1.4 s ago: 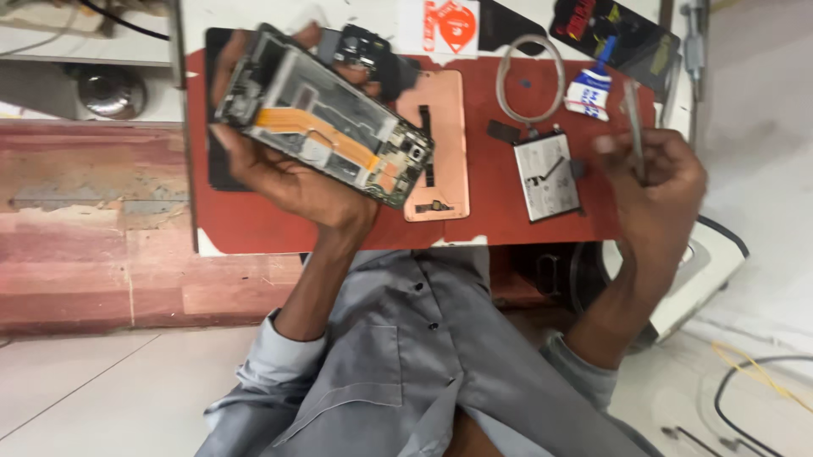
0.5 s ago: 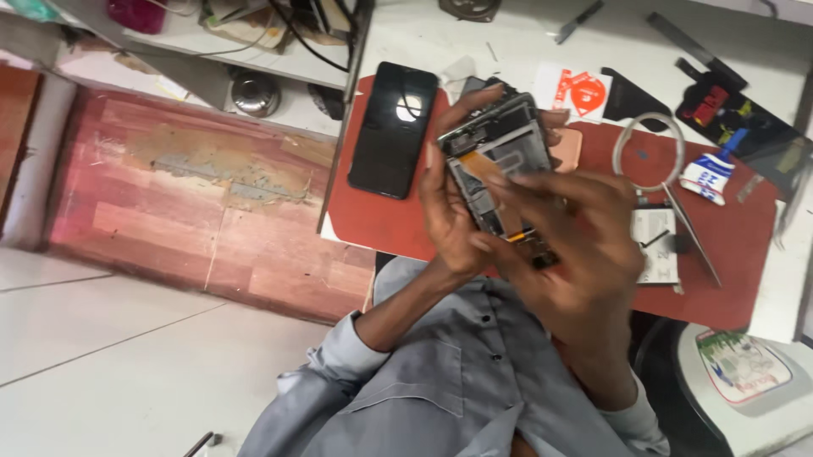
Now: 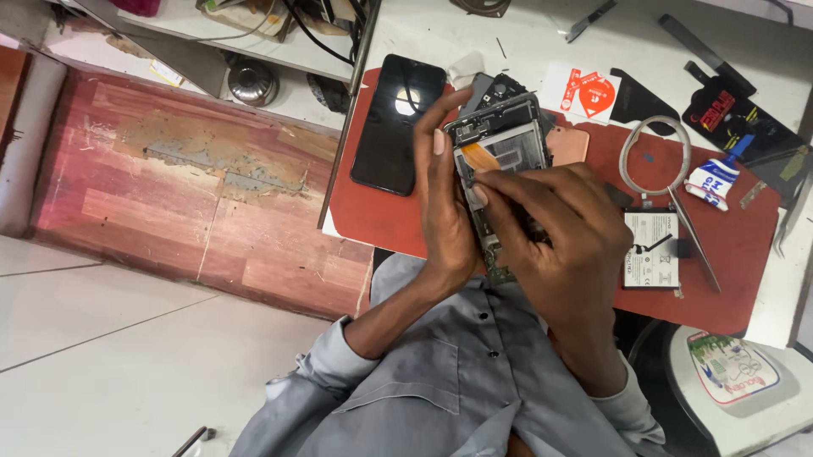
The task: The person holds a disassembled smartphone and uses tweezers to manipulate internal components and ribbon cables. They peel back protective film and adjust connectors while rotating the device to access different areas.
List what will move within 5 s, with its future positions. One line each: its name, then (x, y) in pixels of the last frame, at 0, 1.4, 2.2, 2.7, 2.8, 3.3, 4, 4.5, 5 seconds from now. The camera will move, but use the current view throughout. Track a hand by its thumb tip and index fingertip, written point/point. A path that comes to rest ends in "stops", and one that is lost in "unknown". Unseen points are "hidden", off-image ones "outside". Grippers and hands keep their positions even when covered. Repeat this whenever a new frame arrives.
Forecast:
disassembled smartphone with orange ribbon cable: (508, 185) (524, 191) (520, 189) (536, 189) (537, 188) (538, 195) (526, 194) (525, 197) (509, 190)
left hand: (433, 138)/(465, 106) (467, 158)/(478, 120) (466, 153)/(453, 103) (475, 153)/(462, 90) (474, 150)/(471, 99) (474, 162)/(482, 117) (475, 172)/(476, 112) (481, 184)/(484, 118) (466, 167)/(465, 89)
right hand: (486, 193)/(493, 174) (509, 178)/(521, 165) (492, 202)/(500, 181) (501, 196)/(516, 177) (500, 196)/(515, 177) (503, 203)/(520, 187) (503, 210)/(511, 193) (504, 218)/(509, 203) (486, 219)/(489, 200)

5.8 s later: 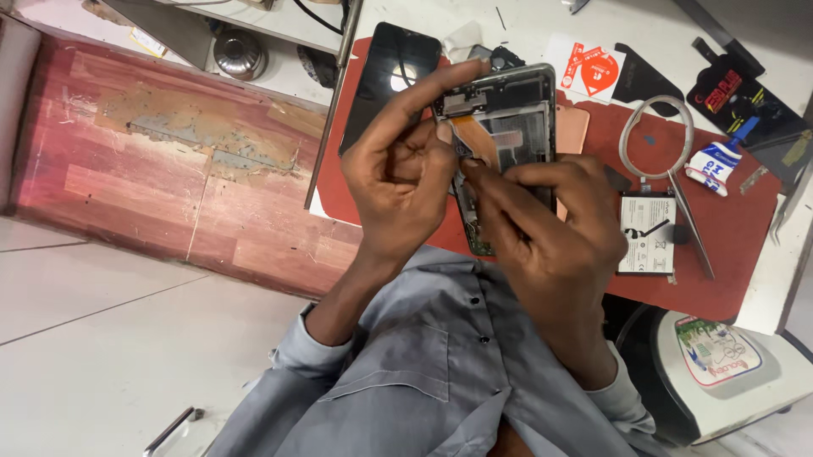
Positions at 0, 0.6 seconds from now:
left hand: (445, 127)/(451, 80) (463, 128)/(469, 75)

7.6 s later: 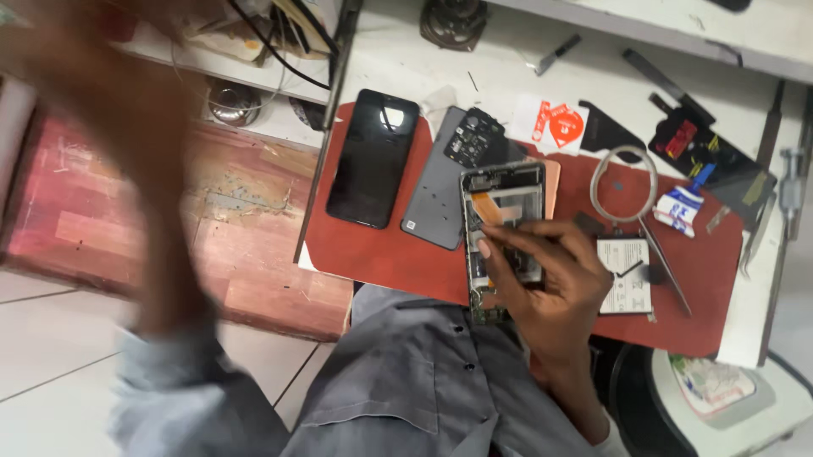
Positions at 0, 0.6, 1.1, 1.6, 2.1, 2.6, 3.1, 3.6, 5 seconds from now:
disassembled smartphone with orange ribbon cable: (506, 241) (524, 232) (536, 247) (531, 247) (531, 245) (519, 242) (511, 241) (509, 242) (491, 222)
right hand: (483, 244)/(492, 222) (498, 243)/(510, 224) (509, 254)/(527, 241) (506, 258)/(524, 247) (511, 253)/(522, 237) (498, 249)/(509, 229) (492, 251)/(501, 231) (491, 267)/(504, 258) (465, 259)/(472, 246)

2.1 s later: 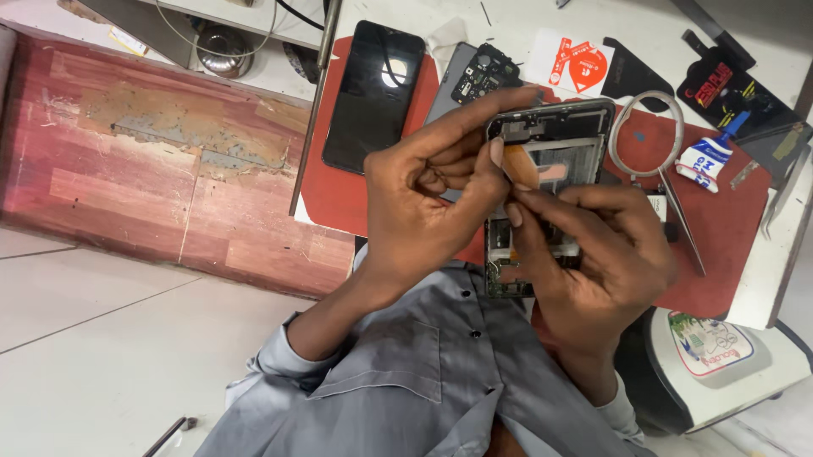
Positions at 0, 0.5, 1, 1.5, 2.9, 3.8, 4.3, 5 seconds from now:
disassembled smartphone with orange ribbon cable: (544, 197) (530, 194) (522, 193) (520, 194) (502, 170) (480, 144) (468, 133) (458, 156)
left hand: (504, 147)/(518, 102) (490, 147)/(503, 93) (473, 164)/(487, 93) (475, 172)/(489, 101) (449, 158)/(426, 34) (433, 158)/(396, 44) (427, 156)/(342, 35) (425, 180)/(331, 68)
right hand: (520, 207)/(534, 188) (506, 203)/(520, 180) (500, 205)/(511, 182) (498, 222)/(512, 212) (472, 211)/(480, 196) (473, 213)/(480, 192) (461, 199)/(485, 166) (462, 230)/(470, 222)

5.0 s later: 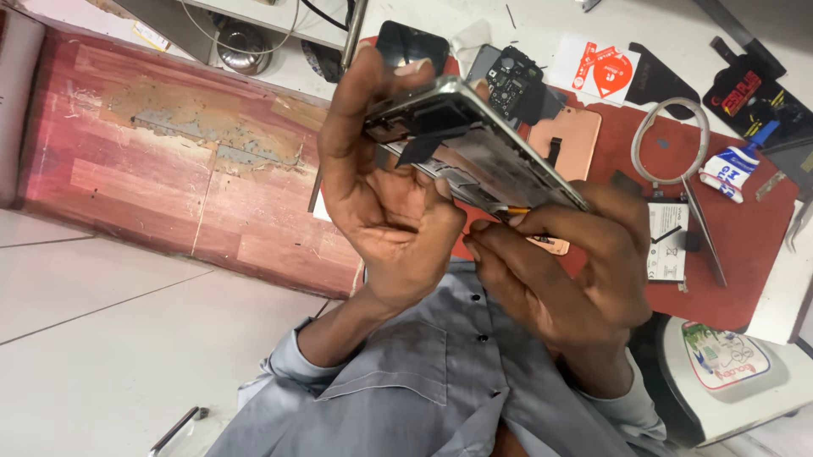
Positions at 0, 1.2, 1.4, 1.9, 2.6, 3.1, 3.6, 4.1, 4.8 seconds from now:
disassembled smartphone with orange ribbon cable: (480, 159) (470, 149) (470, 146) (476, 126) (484, 137) (471, 132) (456, 137) (462, 141) (485, 122)
left hand: (446, 181)/(357, 68) (465, 193)/(283, 64) (465, 192)/(280, 59) (455, 194)/(309, 41) (480, 205)/(321, 42) (463, 198)/(301, 63) (470, 202)/(275, 78) (475, 214)/(295, 91) (474, 211)/(313, 68)
right hand: (480, 232)/(490, 225) (495, 217)/(493, 220) (490, 211)/(491, 214) (475, 220)/(491, 204) (491, 246)/(517, 229) (489, 231)/(512, 229) (483, 232)/(501, 228) (482, 249)/(502, 230) (497, 229)/(527, 206)

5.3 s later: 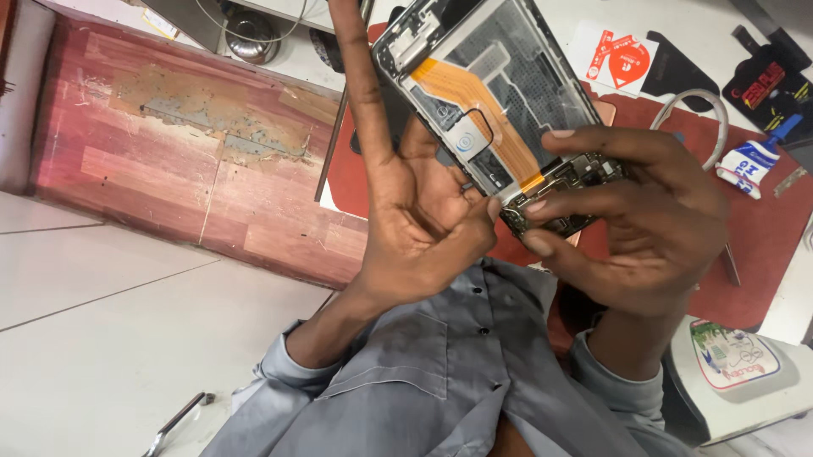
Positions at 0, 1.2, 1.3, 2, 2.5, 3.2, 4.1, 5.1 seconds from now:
disassembled smartphone with orange ribbon cable: (495, 108) (487, 116) (486, 115) (481, 114) (485, 120) (488, 122) (491, 125) (484, 123)
left hand: (484, 204)/(338, 41) (486, 211)/(351, 54) (489, 209)/(349, 53) (481, 210)/(343, 55) (483, 217)/(345, 57) (477, 221)/(355, 67) (490, 215)/(348, 66) (467, 205)/(349, 69)
right hand: (524, 225)/(549, 196) (511, 218)/(538, 194) (510, 213)/(537, 193) (503, 199)/(534, 180) (506, 204)/(538, 191) (505, 222)/(537, 198) (532, 209)/(565, 176) (503, 221)/(531, 199)

